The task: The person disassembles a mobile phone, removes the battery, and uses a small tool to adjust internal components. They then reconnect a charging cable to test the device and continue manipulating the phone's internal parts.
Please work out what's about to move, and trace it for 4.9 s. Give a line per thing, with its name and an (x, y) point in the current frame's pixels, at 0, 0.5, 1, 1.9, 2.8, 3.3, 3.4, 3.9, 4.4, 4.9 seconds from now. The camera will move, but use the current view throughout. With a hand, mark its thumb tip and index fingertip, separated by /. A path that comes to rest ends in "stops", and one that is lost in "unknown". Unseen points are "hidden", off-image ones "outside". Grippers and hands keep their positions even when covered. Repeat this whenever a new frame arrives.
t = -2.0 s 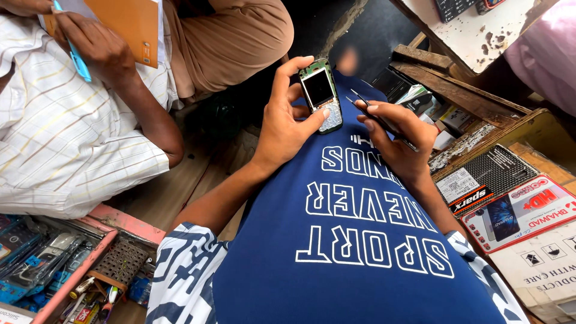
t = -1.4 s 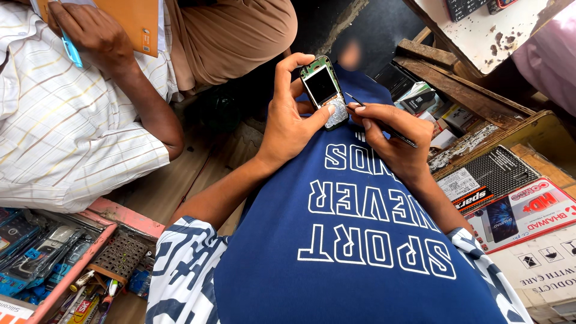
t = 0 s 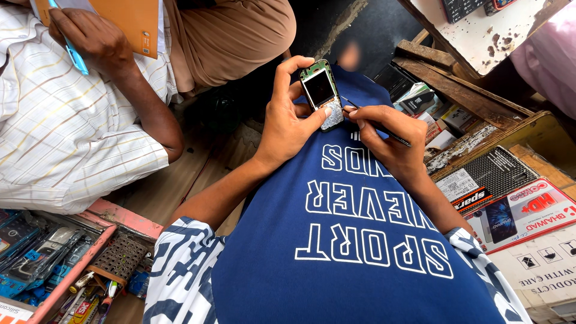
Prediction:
disassembled Nokia phone: (321, 96) (321, 97) (322, 98) (323, 101) (323, 101) (324, 100) (326, 100) (322, 93) (315, 66) (334, 124)
black tweezers: (377, 124) (376, 124) (377, 125) (378, 128) (378, 129) (378, 128) (382, 127) (507, 52) (478, 51) hidden
white charging cable: hidden hidden hidden hidden hidden hidden hidden hidden (417, 322) (383, 245)
left hand: (329, 110)/(309, 62) (329, 110)/(309, 62) (329, 112)/(309, 64) (331, 114)/(312, 66) (331, 115)/(312, 68) (331, 113)/(312, 65) (332, 114)/(315, 63) (326, 111)/(312, 46) (309, 90)/(303, 23) (315, 137)/(336, 91)
right hand: (361, 121)/(355, 113) (361, 121)/(354, 113) (361, 122)/(354, 114) (363, 123)/(356, 116) (363, 124)/(356, 117) (365, 124)/(356, 117) (369, 124)/(360, 114) (487, 57)/(527, 40) (480, 72)/(494, 65) (360, 165)/(364, 164)

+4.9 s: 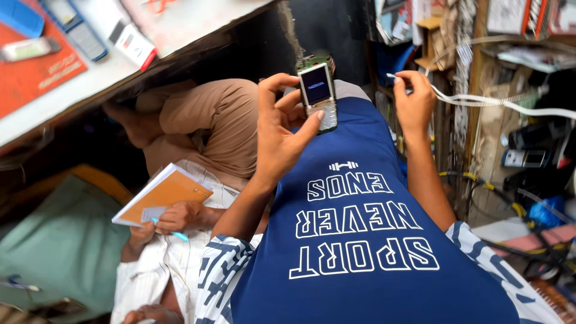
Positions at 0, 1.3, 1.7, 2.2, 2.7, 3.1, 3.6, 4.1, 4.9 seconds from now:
disassembled Nokia phone: (319, 94) (355, 179) (342, 179) (344, 183) (343, 182) (344, 183) (342, 183) (342, 183) (335, 188)
white charging cable: (477, 99) (474, 144) (487, 143) (477, 132) (478, 148) (471, 154) (456, 149) (455, 153) (438, 149)
left hand: (321, 114)/(294, 81) (378, 183)/(350, 150) (358, 188)/(348, 149) (360, 195)/(347, 164) (359, 197)/(347, 167) (358, 197)/(350, 170) (354, 196)/(348, 170) (355, 195)/(348, 169) (350, 200)/(341, 177)
right hand: (396, 77)/(397, 73) (382, 152)/(384, 151) (383, 113)/(387, 110) (379, 169)/(384, 160) (380, 179)/(383, 169) (378, 177)/(379, 167) (377, 176)/(379, 166) (377, 175)/(378, 166) (369, 185)/(369, 177)

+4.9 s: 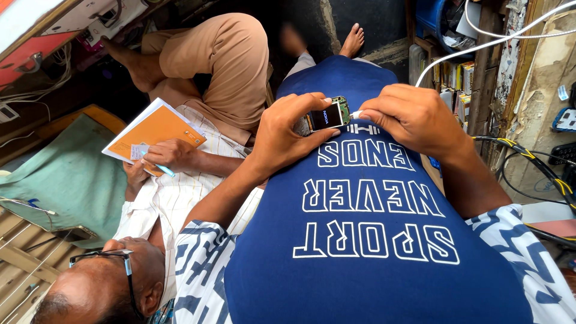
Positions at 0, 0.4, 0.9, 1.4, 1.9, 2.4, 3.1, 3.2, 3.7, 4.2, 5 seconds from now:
disassembled Nokia phone: (320, 118) (320, 122) (319, 123) (321, 102) (345, 64) (353, 65) (358, 65) (358, 66) (359, 64) stops
white charging cable: (439, 60) (433, 63) (427, 62) (435, 46) outside outside outside outside outside outside outside
left hand: (336, 134)/(326, 104) (335, 137)/(325, 111) (334, 137)/(324, 111) (334, 116)/(321, 87) (360, 74)/(347, 39) (369, 75)/(359, 44) (375, 76)/(362, 44) (376, 76)/(363, 45) (377, 75)/(364, 42) stops
right hand: (362, 118)/(364, 109) (361, 122)/(361, 114) (359, 120)/(357, 114) (415, 76)/(416, 70) (385, 73)/(380, 54) (385, 68)/(379, 49) (387, 68)/(383, 48) stops

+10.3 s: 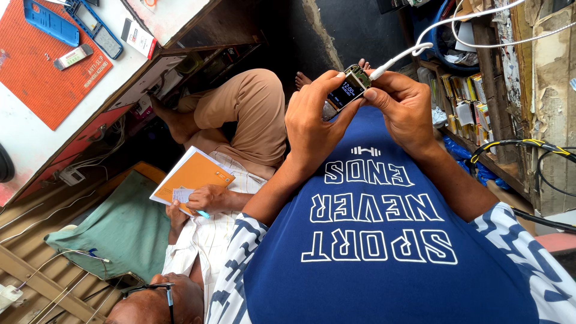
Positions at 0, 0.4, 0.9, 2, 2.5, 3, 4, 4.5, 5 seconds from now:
disassembled Nokia phone: (343, 94) (343, 95) (340, 96) (337, 127) (340, 128) (343, 129) (343, 134) stops
white charging cable: (432, 25) (431, 26) hidden (424, 53) (425, 55) (423, 59) (413, 64) (410, 66) (409, 69)
left hand: (358, 99)/(339, 76) (357, 101)/(339, 77) (354, 103)/(337, 80) (350, 136)/(336, 111) (353, 139)/(340, 114) (354, 141)/(343, 116) (354, 147)/(345, 120) stops
right hand: (370, 92)/(363, 77) (370, 92)/(363, 77) (375, 96)/(369, 79) (375, 115)/(375, 107) (378, 115)/(378, 108) (372, 126)/(372, 115) (373, 134)/(371, 127) stops

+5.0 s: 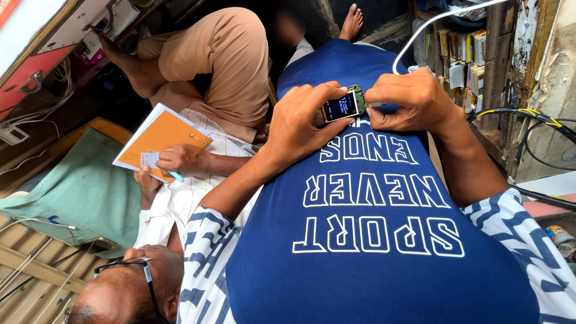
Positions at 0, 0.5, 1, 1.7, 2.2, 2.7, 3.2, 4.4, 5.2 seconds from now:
disassembled Nokia phone: (337, 107) (337, 107) (328, 100) (331, 102) (328, 117) (324, 115) (311, 113) (277, 148) (277, 82)
white charging cable: (419, 30) (423, 28) (438, 22) (442, 21) (443, 21) (471, 6) (487, 13) (445, 4) outside
left hand: (349, 121)/(342, 90) (348, 122)/(341, 90) (344, 118)/(331, 82) (343, 125)/(334, 86) (313, 139)/(330, 95) (311, 140)/(325, 95) (298, 137)/(315, 92) (263, 177)/(293, 137) (269, 113)/(278, 58)
right hand: (366, 107)/(368, 101) (368, 106)/(370, 98) (382, 100)/(389, 92) (383, 101)/(389, 92) (381, 93)/(390, 81) (406, 59)/(420, 52) (420, 54)/(424, 44) (383, 38)/(383, 38) (381, 26)/(379, 19)

